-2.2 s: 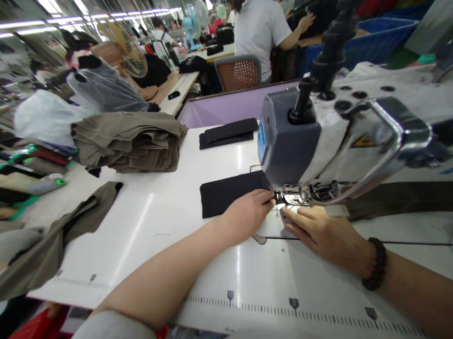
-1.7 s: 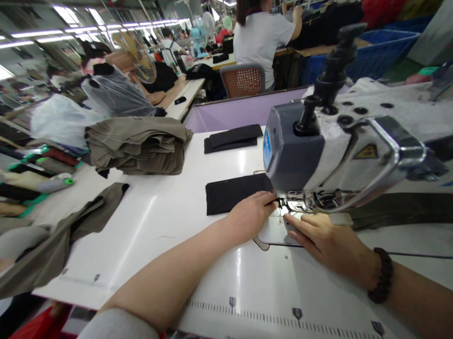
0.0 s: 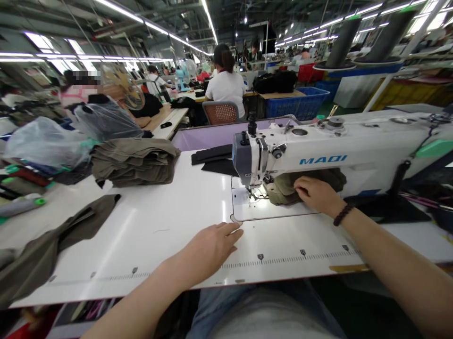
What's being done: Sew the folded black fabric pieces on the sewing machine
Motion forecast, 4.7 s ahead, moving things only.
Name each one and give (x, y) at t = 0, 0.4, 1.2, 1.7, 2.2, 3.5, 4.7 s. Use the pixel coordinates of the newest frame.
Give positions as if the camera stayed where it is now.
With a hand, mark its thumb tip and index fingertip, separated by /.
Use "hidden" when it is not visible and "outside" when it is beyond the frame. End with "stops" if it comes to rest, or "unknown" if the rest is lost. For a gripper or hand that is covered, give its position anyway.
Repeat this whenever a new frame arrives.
black and olive fabric piece: (301, 186) (320, 210) (240, 229) (240, 226) (238, 226) (238, 225) (243, 228)
left hand: (234, 245)/(244, 233) (259, 252)/(272, 224) (208, 237)/(214, 233) (208, 233)/(215, 226) (211, 228)/(215, 220) stops
right hand: (298, 187)/(295, 191) (315, 235)/(305, 235) (272, 234)/(270, 237) (270, 229)/(267, 228) (270, 227)/(267, 227) (269, 226)/(266, 223) (267, 228)/(269, 223)

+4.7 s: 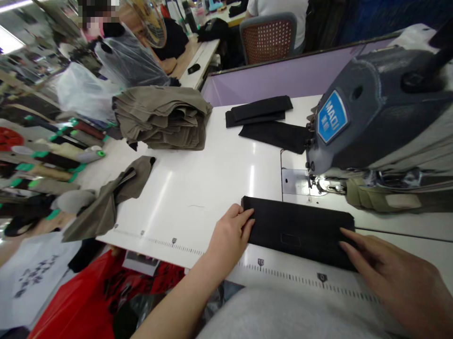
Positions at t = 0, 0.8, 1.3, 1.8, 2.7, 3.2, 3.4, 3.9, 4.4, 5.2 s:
black and olive fabric piece: (297, 231) (293, 226) (297, 222) (289, 187) (293, 172) (293, 172) (292, 171) (295, 176) (290, 162) (286, 158)
left hand: (250, 218)/(256, 211) (296, 240)/(282, 203) (274, 234)/(278, 218) (301, 209)/(296, 181) (308, 204)/(307, 188) (306, 201)/(306, 187) (307, 200)/(307, 186) (314, 211)/(310, 209) (309, 194)/(307, 192) (304, 188)/(304, 187)
right hand: (344, 246)/(339, 231) (300, 248)/(294, 222) (299, 241)/(290, 224) (318, 215)/(307, 207) (322, 212)/(313, 198) (321, 210)/(310, 196) (320, 209)/(310, 195) (326, 218)/(318, 211) unknown

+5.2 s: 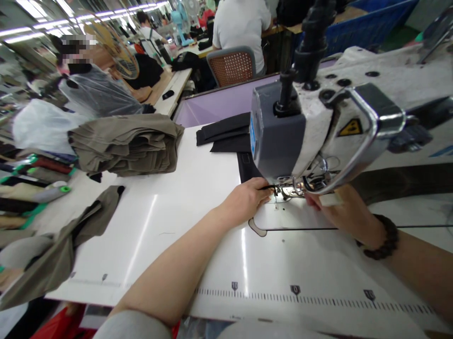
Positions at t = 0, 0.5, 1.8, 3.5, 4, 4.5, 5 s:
black and olive fabric piece: (251, 170) (249, 171) (235, 205) (234, 185) (225, 218) (254, 221) (261, 192)
left hand: (271, 197)/(272, 196) (271, 198)/(273, 194) (279, 217)/(273, 213) (269, 199)/(274, 195) (213, 211)/(217, 171) (260, 257)/(262, 235) (278, 228)/(273, 203)
right hand: (303, 193)/(306, 208) (321, 178)/(322, 203) unknown

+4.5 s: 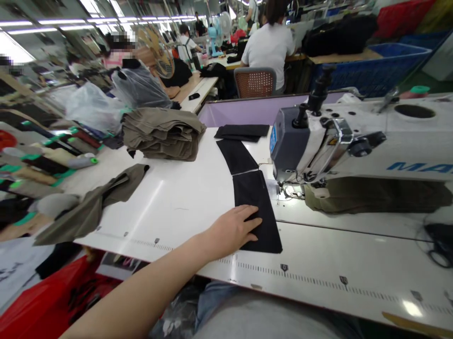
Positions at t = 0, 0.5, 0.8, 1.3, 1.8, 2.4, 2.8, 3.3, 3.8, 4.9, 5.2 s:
black and olive fabric piece: (256, 209) (266, 187) (267, 182) (267, 181) (267, 178) (265, 178) (263, 174) (261, 168) (245, 178) (245, 187) (245, 175)
left hand: (257, 238)/(261, 221) (276, 217)/(274, 198) (272, 209)/(273, 194) (271, 205)/(272, 190) (272, 204)/(273, 190) (275, 210)/(276, 212) (274, 204)/(275, 203) (274, 197)/(275, 194) (277, 209)/(272, 202) (271, 209)/(276, 205) (272, 194)/(274, 193)

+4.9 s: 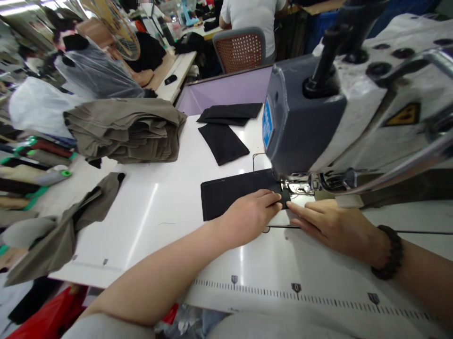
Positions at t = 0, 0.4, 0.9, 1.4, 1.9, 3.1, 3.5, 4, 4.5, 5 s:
black and olive fabric piece: (239, 192) (238, 176) (236, 176) (259, 139) stops
black and olive fabric piece: hidden hidden hidden hidden (409, 183) (392, 187) (427, 309) (366, 307) (267, 248) (264, 236)
left hand: (276, 214)/(281, 207) (275, 195)/(278, 191) (268, 193)/(269, 190) (255, 204)/(257, 185) (249, 229)/(258, 216) (249, 228)/(258, 214) (294, 286)/(332, 275) (270, 299)/(308, 307) (227, 258)/(234, 248) (224, 243)/(215, 210)
right hand: (294, 220)/(288, 207) (292, 214)/(285, 199) (307, 213)/(300, 206) unknown

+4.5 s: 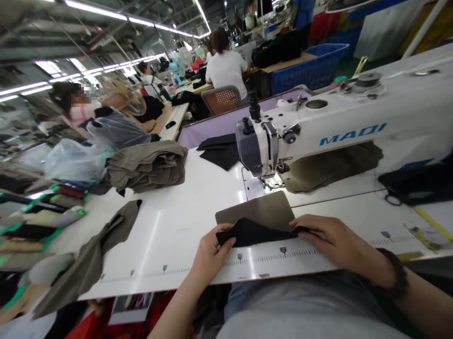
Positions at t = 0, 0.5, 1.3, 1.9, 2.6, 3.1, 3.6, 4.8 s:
black and olive fabric piece: (256, 222) (254, 217) (253, 218) (253, 218) (258, 220) (256, 219) (256, 220) (252, 202)
left hand: (231, 236)/(236, 232) (228, 230)/(218, 207) (229, 228)/(231, 217) (228, 227)/(231, 217) (227, 228)/(230, 218) (232, 226)/(240, 220) (262, 231)/(247, 208) (264, 208)/(259, 198)
right hand: (301, 233)/(290, 228) (287, 216)/(283, 213) (285, 215)/(284, 212) (286, 213)/(283, 208) (285, 218)/(286, 210) (275, 215)/(272, 209) (262, 228)/(253, 213) unknown

